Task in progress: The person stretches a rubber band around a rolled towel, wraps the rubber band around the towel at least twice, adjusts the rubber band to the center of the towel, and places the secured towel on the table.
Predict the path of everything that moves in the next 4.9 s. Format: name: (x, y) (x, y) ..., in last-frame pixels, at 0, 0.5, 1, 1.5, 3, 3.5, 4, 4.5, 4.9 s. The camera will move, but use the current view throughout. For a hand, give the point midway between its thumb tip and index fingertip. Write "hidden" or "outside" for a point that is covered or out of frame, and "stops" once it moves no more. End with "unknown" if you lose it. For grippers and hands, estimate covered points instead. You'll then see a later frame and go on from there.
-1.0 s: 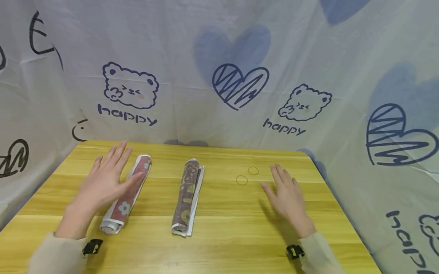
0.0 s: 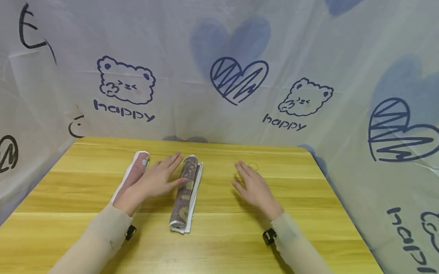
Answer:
rolled purple patterned towel: (186, 194) (186, 195) (187, 196) (188, 197) (198, 182) (217, 154) (219, 158) stops
thin yellow rubber band: (238, 176) (238, 176) (238, 177) (239, 177) (218, 145) (228, 146) (231, 151) (232, 151) (236, 151)
left hand: (185, 165) (191, 167) (199, 170) (203, 169) (210, 151) (220, 151) (225, 155) stops
right hand: (232, 170) (237, 172) (236, 174) (236, 174) (223, 141) (229, 139) (231, 140) (232, 140) (235, 140)

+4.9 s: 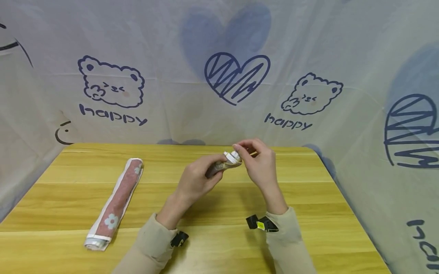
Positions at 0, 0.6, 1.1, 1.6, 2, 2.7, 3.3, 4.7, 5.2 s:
rolled purple patterned towel: (214, 169) (211, 170) (204, 190) (203, 201) (204, 190) (207, 191) (218, 177) (204, 190) (210, 186)
thin yellow rubber band: (234, 162) (234, 159) (222, 156) (230, 164) (220, 157) (230, 161) (240, 172) (213, 163) (212, 161)
left hand: (222, 164) (219, 163) (207, 155) (219, 163) (208, 156) (216, 164) (226, 172) (203, 153) (204, 155)
right hand: (234, 146) (235, 151) (229, 157) (235, 145) (230, 152) (236, 144) (237, 147) (217, 166) (217, 164)

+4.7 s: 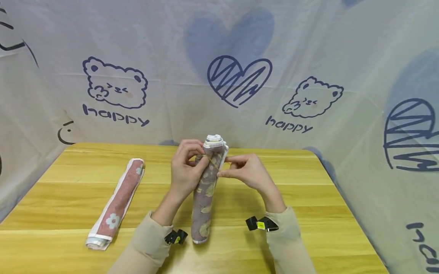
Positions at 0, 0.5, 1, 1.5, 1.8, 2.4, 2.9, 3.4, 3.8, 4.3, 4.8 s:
rolled purple patterned towel: (206, 190) (212, 187) (218, 180) (217, 180) (215, 179) (207, 177) (207, 174) (211, 178) (206, 175) (208, 177) (210, 178)
thin yellow rubber band: (215, 164) (214, 162) (219, 154) (219, 155) (217, 156) (215, 153) (215, 157) (226, 149) (215, 151) (225, 151) (223, 152)
left hand: (205, 154) (206, 156) (215, 154) (220, 155) (216, 156) (205, 148) (202, 146) (210, 149) (206, 147) (209, 149) (213, 152)
right hand: (219, 167) (219, 165) (221, 157) (219, 157) (220, 162) (222, 155) (224, 148) (235, 143) (220, 157) (233, 150) (239, 140)

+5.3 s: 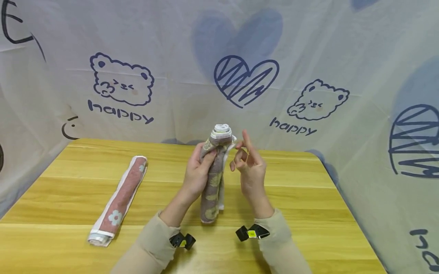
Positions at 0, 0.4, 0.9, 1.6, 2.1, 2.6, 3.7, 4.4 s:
rolled purple patterned towel: (214, 177) (208, 170) (211, 175) (214, 163) (214, 173) (215, 183) (210, 161) (206, 182)
thin yellow rubber band: (231, 149) (220, 151) (228, 154) (229, 160) (228, 167) (233, 174) (216, 160) (219, 152)
left hand: (214, 148) (201, 141) (214, 148) (225, 161) (222, 172) (226, 181) (211, 148) (209, 147)
right hand: (239, 147) (225, 150) (228, 151) (229, 146) (224, 158) (222, 161) (216, 171) (224, 156)

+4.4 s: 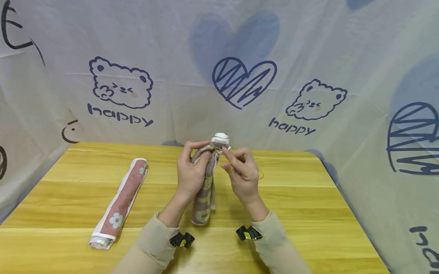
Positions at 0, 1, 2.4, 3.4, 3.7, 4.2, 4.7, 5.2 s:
rolled purple patterned towel: (206, 183) (208, 182) (210, 174) (205, 176) (209, 176) (208, 163) (210, 159) (211, 183)
thin yellow rubber band: (218, 153) (217, 151) (223, 156) hidden hidden (226, 162) (228, 157) (231, 159)
left hand: (208, 148) (206, 146) (216, 153) (216, 169) (220, 167) (216, 159) (219, 154) (223, 159)
right hand: (223, 157) (226, 155) (231, 154) (221, 161) (223, 162) (225, 158) (232, 154) (234, 154)

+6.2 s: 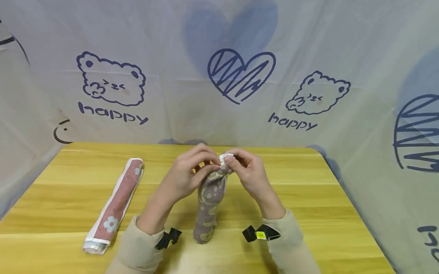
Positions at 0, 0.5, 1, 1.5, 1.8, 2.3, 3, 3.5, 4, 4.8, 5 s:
rolled purple patterned towel: (210, 198) (208, 199) (220, 200) (215, 204) (209, 206) (215, 209) (216, 206) (219, 216) (213, 215) (206, 208) (206, 205)
thin yellow rubber band: (222, 170) (220, 173) (230, 163) (226, 167) (223, 162) (227, 168) (227, 171) (225, 166) (226, 168) stops
left hand: (218, 165) (215, 167) (210, 173) (220, 166) (218, 160) (221, 167) (221, 167) (217, 163) (220, 168) stops

